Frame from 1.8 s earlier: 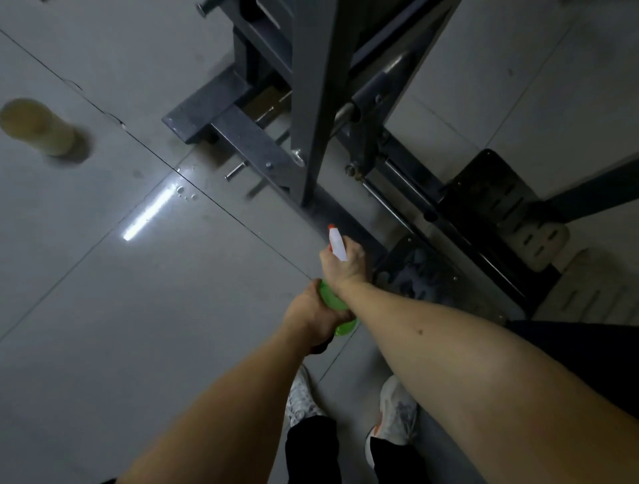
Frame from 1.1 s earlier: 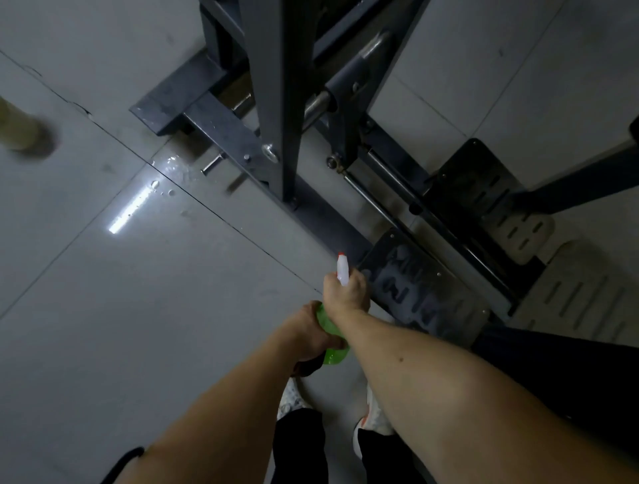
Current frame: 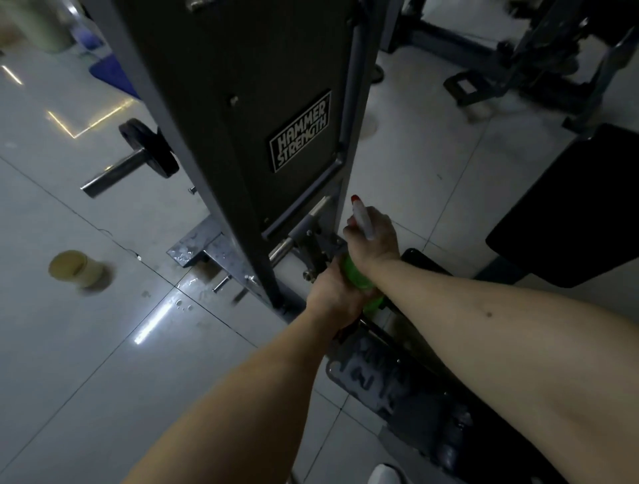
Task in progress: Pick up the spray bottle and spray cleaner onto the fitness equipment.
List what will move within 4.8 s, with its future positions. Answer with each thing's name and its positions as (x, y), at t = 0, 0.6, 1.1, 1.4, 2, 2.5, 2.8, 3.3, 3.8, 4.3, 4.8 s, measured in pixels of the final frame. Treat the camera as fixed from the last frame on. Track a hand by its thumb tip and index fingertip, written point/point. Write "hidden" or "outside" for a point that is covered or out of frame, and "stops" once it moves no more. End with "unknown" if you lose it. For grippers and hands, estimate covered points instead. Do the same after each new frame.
green spray bottle with white and red nozzle: (361, 261) (339, 246) (343, 243) (350, 247) (354, 243) (370, 233) (341, 286) (286, 383) (306, 453) (309, 458) (281, 476)
dark cleaning cloth: hidden hidden hidden hidden hidden hidden (321, 360) (253, 441) outside outside outside
left hand: (388, 288)/(351, 258) (372, 274)/(337, 236) (375, 273)/(341, 237) (380, 276)/(345, 236) (384, 270)/(348, 230) (399, 265)/(367, 225) (364, 314)/(338, 277) (298, 426)/(294, 378) (301, 465)/(311, 459) outside/(306, 452) outside/(283, 464)
right hand: (346, 225)/(350, 219) (304, 227)/(315, 195) (309, 224)/(322, 185) (323, 212)/(338, 190) (327, 203)/(336, 191) (354, 187)/(363, 177) (325, 237)/(332, 219) (269, 360)/(305, 333) (294, 431)/(320, 424) (295, 432)/(318, 430) (272, 438)/(308, 432)

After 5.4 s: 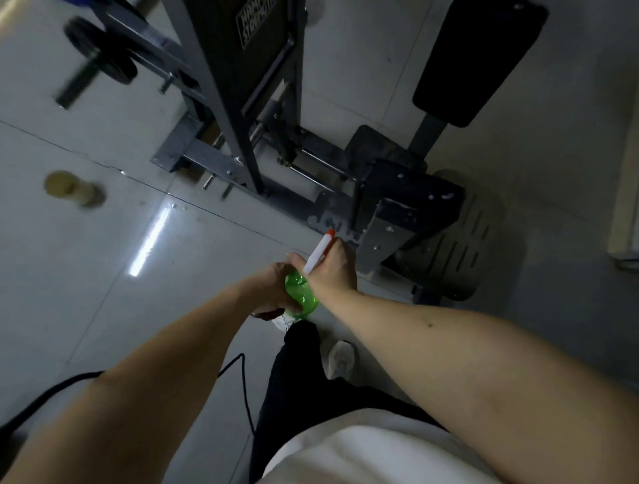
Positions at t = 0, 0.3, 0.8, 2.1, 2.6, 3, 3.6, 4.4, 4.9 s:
green spray bottle with white and red nozzle: (304, 281) (308, 295) (334, 300) (347, 331) (343, 325) (345, 323) (349, 319) (353, 334) (420, 346)
dark cleaning cloth: (268, 314) (279, 330) (296, 329) hidden hidden hidden hidden hidden (379, 379)
left hand: (300, 310)/(299, 273) (306, 325)/(304, 287) (325, 332)/(332, 292) (352, 346)/(349, 318) (351, 347)/(343, 311) (348, 341)/(346, 315) (355, 339)/(348, 308) (362, 356)/(355, 332) (415, 378)/(411, 333)
right hand: (289, 254)/(322, 248) (289, 268)/(324, 259) (319, 271)/(356, 265) (334, 328)/(352, 316) (335, 326)/(351, 316) (336, 324)/(351, 312) (341, 318)/(354, 301) (344, 331)/(358, 309) (414, 338)/(430, 304)

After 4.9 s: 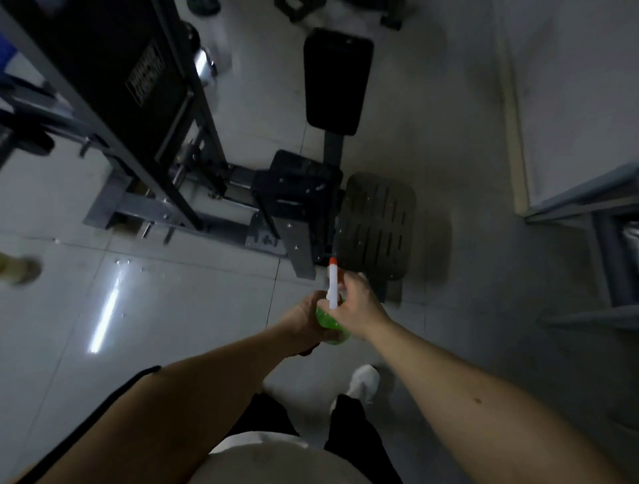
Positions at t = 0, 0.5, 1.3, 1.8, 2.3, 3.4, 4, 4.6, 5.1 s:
green spray bottle with white and red nozzle: (332, 310) (457, 254) (410, 174) (420, 138) (425, 127) (340, 141) (361, 158) (384, 177) (382, 168)
dark cleaning cloth: (309, 349) (441, 301) hidden hidden hidden hidden hidden hidden hidden
left hand: (336, 339)/(330, 304) (477, 272)/(447, 247) (434, 171)/(403, 168) unknown
right hand: (318, 301)/(330, 273) (450, 245)/(448, 221) (398, 179)/(403, 171) (410, 149)/(406, 148) (420, 128)/(424, 122) (333, 147)/(332, 143) (361, 159)/(356, 157) (383, 177)/(376, 178) (377, 169)/(369, 173)

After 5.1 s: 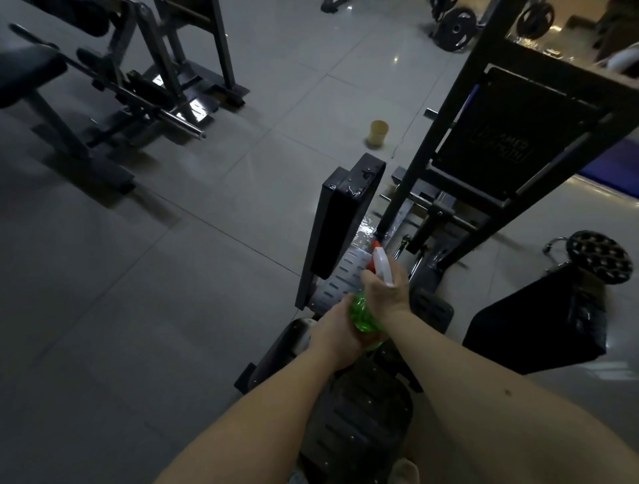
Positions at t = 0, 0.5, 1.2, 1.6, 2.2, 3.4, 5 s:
green spray bottle with white and red nozzle: (370, 299) (380, 302) (380, 308) (427, 355) (439, 374) (338, 432) outside
left hand: (384, 339)/(361, 299) (396, 343)/(372, 304) (400, 343)/(378, 308) (394, 371)/(421, 347) (442, 411)/(428, 379) (355, 454)/(338, 429) unknown
right hand: (364, 270)/(363, 264) (376, 277)/(376, 272) (371, 281)/(372, 281) (438, 325)/(450, 324) (461, 335)/(460, 343) (317, 411)/(323, 413) outside

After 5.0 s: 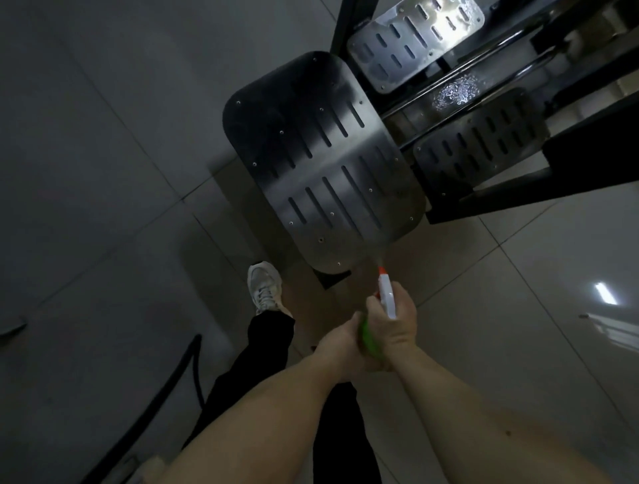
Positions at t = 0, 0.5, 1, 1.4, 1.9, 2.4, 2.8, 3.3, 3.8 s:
green spray bottle with white and red nozzle: (377, 324) (406, 338) (419, 342) (423, 336) (408, 278) (404, 275) (406, 288) (408, 289) (401, 287)
right hand: (373, 298)/(376, 304) (395, 315)/(402, 315) (408, 319)/(411, 315) (411, 313)/(413, 307) (398, 261)/(402, 251) (404, 270)/(403, 253) (405, 281)/(404, 271) (404, 288)/(405, 273) (398, 287)/(397, 267)

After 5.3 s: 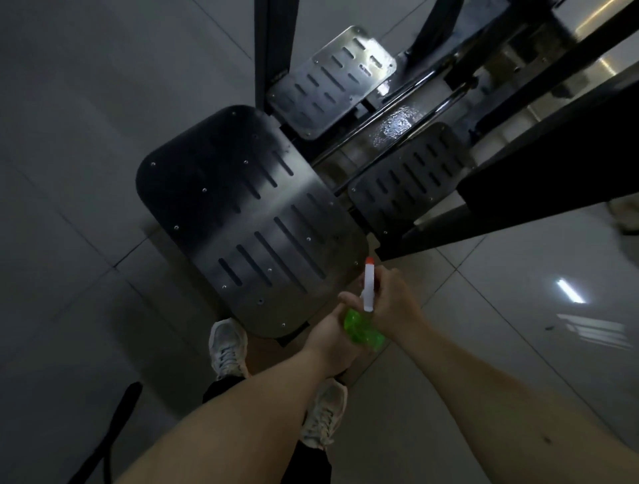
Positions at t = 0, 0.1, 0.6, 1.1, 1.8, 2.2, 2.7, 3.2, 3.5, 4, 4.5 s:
green spray bottle with white and red nozzle: (364, 315) (369, 312) (446, 393) outside outside outside (626, 301) (553, 305) (538, 300) (511, 305) (554, 319)
left hand: (352, 335)/(333, 297) (351, 338)/(352, 308) outside/(439, 410) outside outside outside outside/(589, 293) (594, 313)/(532, 295) (578, 307)/(521, 290) (537, 314)/(499, 300) (584, 328)/(541, 316)
right hand: (337, 293)/(361, 288) (347, 288)/(372, 284) (414, 328)/(459, 297) outside outside outside outside/(611, 277) (554, 317)/(525, 278) (538, 311)/(520, 285) (508, 312)/(493, 289) (554, 325)/(532, 296)

